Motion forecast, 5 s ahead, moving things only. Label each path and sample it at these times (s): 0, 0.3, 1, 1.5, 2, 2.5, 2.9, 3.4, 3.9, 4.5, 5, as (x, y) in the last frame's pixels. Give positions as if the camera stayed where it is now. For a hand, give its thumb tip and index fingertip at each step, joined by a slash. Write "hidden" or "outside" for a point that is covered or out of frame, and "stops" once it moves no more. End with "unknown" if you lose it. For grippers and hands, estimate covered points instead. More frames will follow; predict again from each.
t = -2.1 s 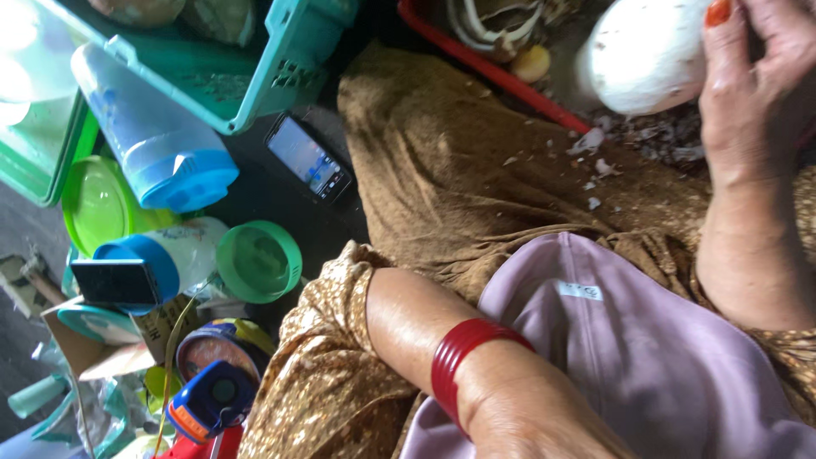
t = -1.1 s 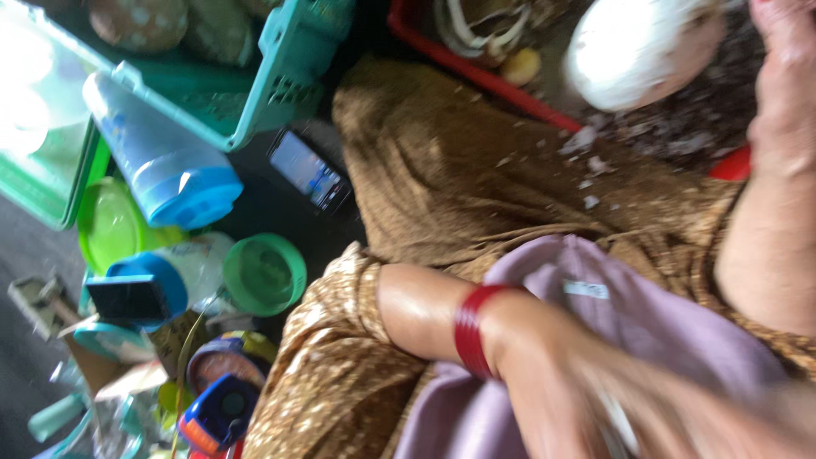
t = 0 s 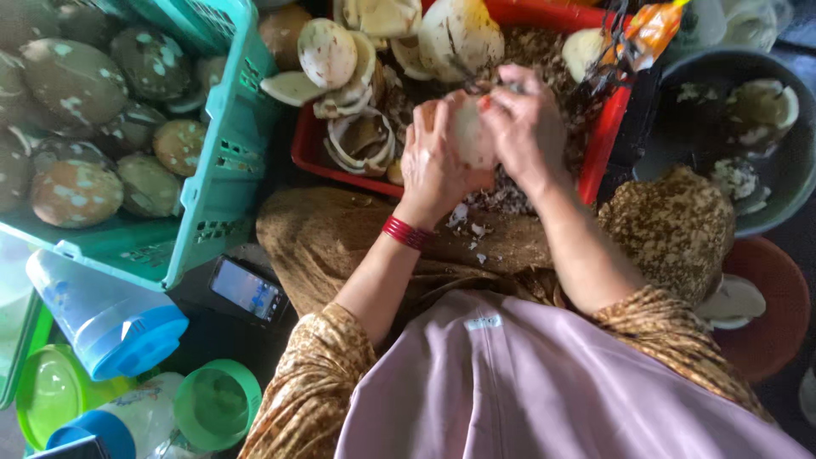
peeled white coconut: (469, 133) (464, 123) (432, 112) (435, 123) (456, 123) (454, 114) (450, 107) (456, 114) (453, 114) (462, 118) (461, 120)
small black-handled paring knife: (495, 84) (501, 89) (541, 101) (541, 101) (515, 105) (515, 87) (506, 61) (481, 48) (490, 73) (491, 41) (499, 48)
left hand: (486, 174)/(457, 95) (478, 167)/(445, 88) (412, 113)/(413, 80) (387, 98)/(417, 91) (474, 169)/(436, 73) (465, 171)/(440, 62) (476, 154)/(429, 62) (472, 146)/(446, 71) (477, 157)/(443, 56) (476, 139)/(461, 76) (475, 157)/(467, 82)
right hand: (481, 109)/(485, 103) (504, 111)/(502, 103) (461, 109)/(460, 74) (454, 127)/(454, 63) (538, 109)/(529, 87) (535, 132)/(528, 91) (510, 103)/(505, 87) (470, 88)/(461, 87) (499, 107)/(486, 100) (482, 86)/(476, 72) (481, 90)/(479, 72)

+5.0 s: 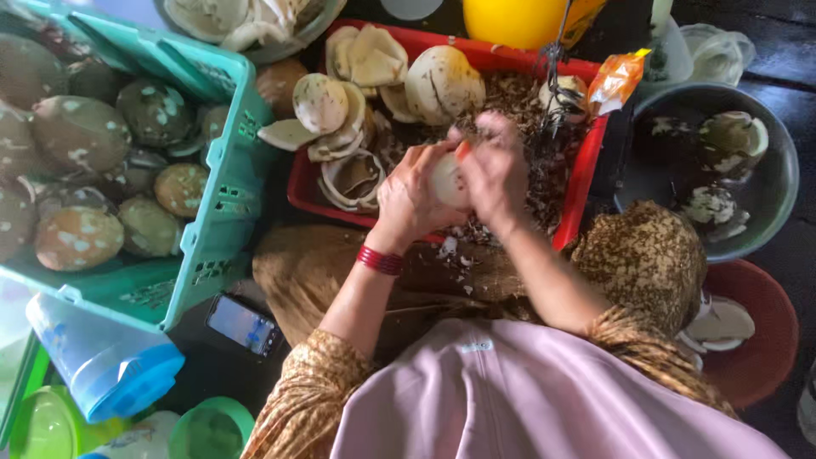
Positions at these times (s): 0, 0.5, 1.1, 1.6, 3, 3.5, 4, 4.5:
peeled white coconut: (450, 180) (449, 180) (450, 180) (453, 185) (436, 153) (463, 133) (534, 84) (487, 134)
small white coconut flesh piece: hidden hidden hidden hidden hidden (369, 161) (477, 149) (477, 149)
small cream coconut sprout ball: hidden hidden hidden hidden hidden (456, 138) (531, 85) hidden
left hand: (465, 217)/(453, 148) (470, 217)/(449, 145) (464, 208)/(446, 144) (468, 217)/(444, 147) (428, 171)/(416, 125) (383, 168)/(378, 111) (481, 123)/(416, 57) (468, 136)/(468, 94)
right hand: (467, 153)/(465, 136) (487, 148)/(484, 138) (489, 148)/(489, 146) (463, 156)/(465, 149) (460, 148)/(427, 109) (481, 138)/(451, 92) (535, 118)/(584, 47) (477, 149)/(500, 92)

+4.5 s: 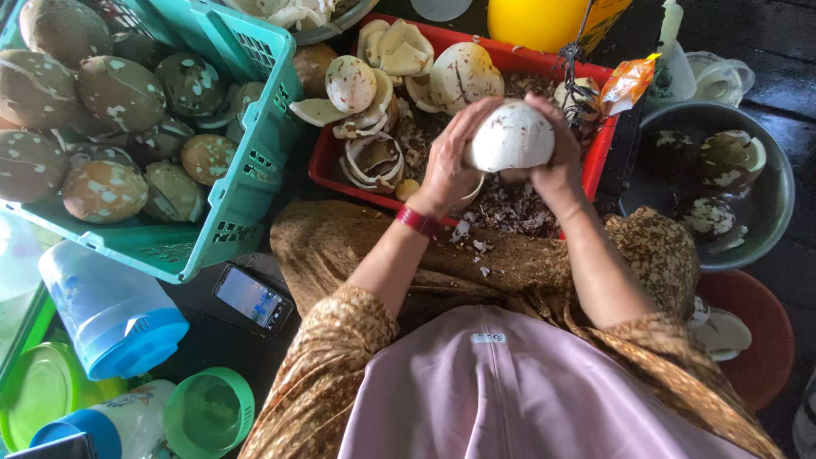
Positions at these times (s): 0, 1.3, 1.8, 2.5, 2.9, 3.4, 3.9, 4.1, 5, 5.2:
peeled white coconut: (510, 136) (519, 164) (594, 228) (594, 262) (791, 231) (412, 15) hidden hidden hidden hidden
large white coconut flesh piece: hidden (436, 192) (420, 256) hidden hidden hidden hidden hidden hidden hidden
left hand: (492, 137)/(496, 97) (453, 161)/(463, 154) (426, 254)/(428, 217) (556, 267)/(579, 199) (517, 194)/(521, 146) (409, 5)/outside (439, 44)/(422, 32) (501, 139)/(473, 129) outside (379, 54)/(381, 54)
right hand: (498, 151)/(526, 98) (532, 177)/(510, 156) (593, 233)/(550, 216) (634, 246)/(614, 222) (779, 254)/(807, 227) (579, 142)/(574, 109) (545, 208)/(547, 193) (530, 236)/(545, 208) (578, 162)/(567, 152) (543, 177)/(544, 137)

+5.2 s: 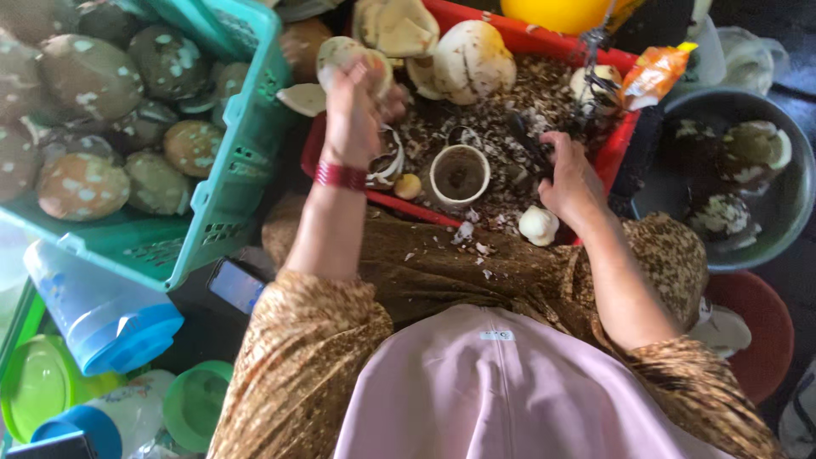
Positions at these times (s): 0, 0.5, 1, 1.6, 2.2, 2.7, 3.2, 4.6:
dark brown speckled coconut: (90, 78) (90, 78) (61, 92) (11, 116) (434, 92) (434, 108) (423, 108) (513, 154)
left hand: (369, 41)/(371, 39) (397, 78)/(380, 47) (19, 92)/outside (53, 123)/outside (433, 129)/(436, 59) (413, 152)/(431, 75) (399, 148)/(401, 95) (540, 208)/(548, 138)
right hand: (544, 174)/(547, 131) (535, 166)/(552, 118) (526, 170)/(540, 118) (534, 176)/(549, 126) (529, 181)/(544, 126) (528, 162)/(538, 114) (527, 171)/(533, 125) (581, 158)/(546, 132)

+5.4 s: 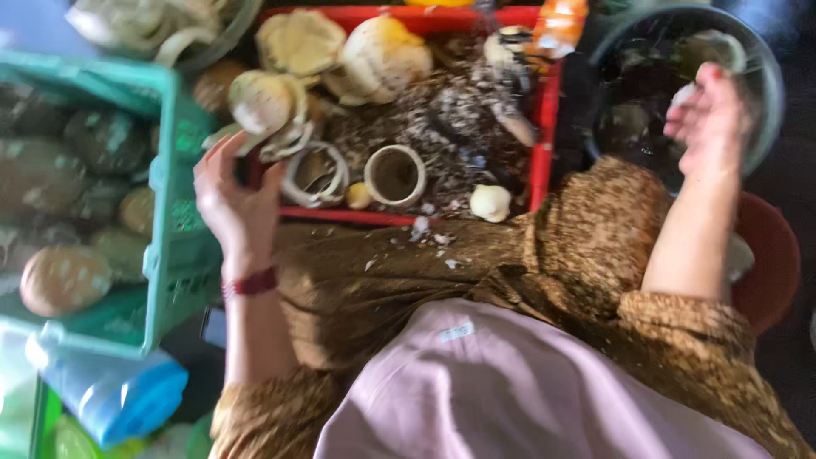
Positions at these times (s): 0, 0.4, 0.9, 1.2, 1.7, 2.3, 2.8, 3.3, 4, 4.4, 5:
small black-handled paring knife: (449, 130) (449, 130) (449, 130) (445, 128) (437, 125) (432, 123) hidden hidden hidden hidden hidden
broad dark-bladed knife: (495, 102) hidden hidden hidden hidden hidden (437, 78) (400, 138) (402, 169) (392, 154) (432, 135)
light orange-brown coconut: (66, 280) (66, 280) (39, 238) (159, 166) (394, 157) (374, 163) (361, 181) (361, 181) (381, 158) (378, 158) (387, 157)
left hand: (280, 171)/(245, 137) (180, 127)/(141, 121) (95, 235)/outside (229, 205)/(130, 135) (429, 186)/(369, 126) (422, 191)/(369, 130) (372, 140)/(335, 94) (385, 128)/(399, 127) (415, 194)/(369, 122) (381, 176)/(377, 114) (424, 191)/(375, 116)
right hand: (704, 56)/(688, 67) (517, 101)/(516, 83) (467, 133)/(460, 111) (386, 162)/(370, 135) (456, 126)/(443, 101) (508, 101)/(487, 84) (471, 140)/(475, 79) (438, 194)/(410, 166) (416, 188)/(421, 121) (398, 175)/(406, 112) (420, 155)/(434, 110)

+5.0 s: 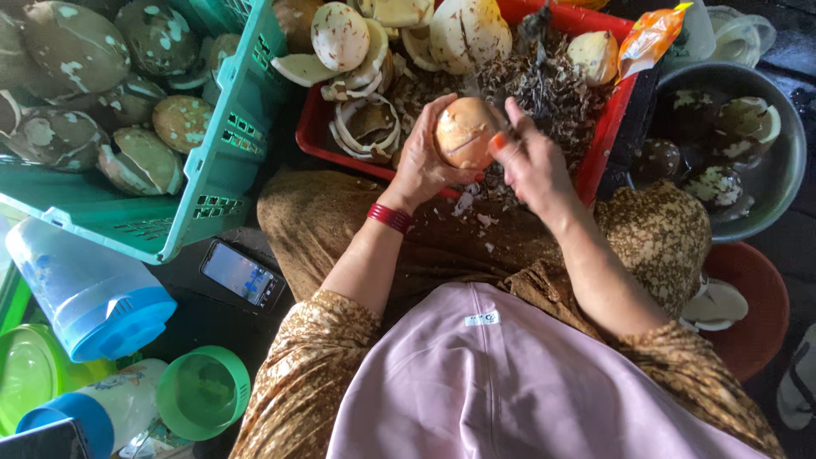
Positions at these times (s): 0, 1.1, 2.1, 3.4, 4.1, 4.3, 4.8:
broad dark-bladed knife: (505, 125) (458, 147) (471, 133) (484, 109) (474, 142) (468, 136) (512, 86)
light orange-brown coconut: (467, 133) (468, 134) (467, 133) (474, 127) (476, 129) (472, 128) (484, 142)
left hand: (484, 177)/(455, 93) (488, 173)/(451, 103) (484, 174)/(446, 100) (491, 162)/(465, 89) (493, 170)/(462, 82) (484, 153)/(473, 87) (490, 183)/(480, 98)
right hand: (496, 139)/(512, 102) (461, 163)/(505, 100) (470, 151)/(506, 92) (480, 129)/(496, 92) (477, 154)/(516, 93) (470, 162)/(503, 99) (512, 105)/(526, 83)

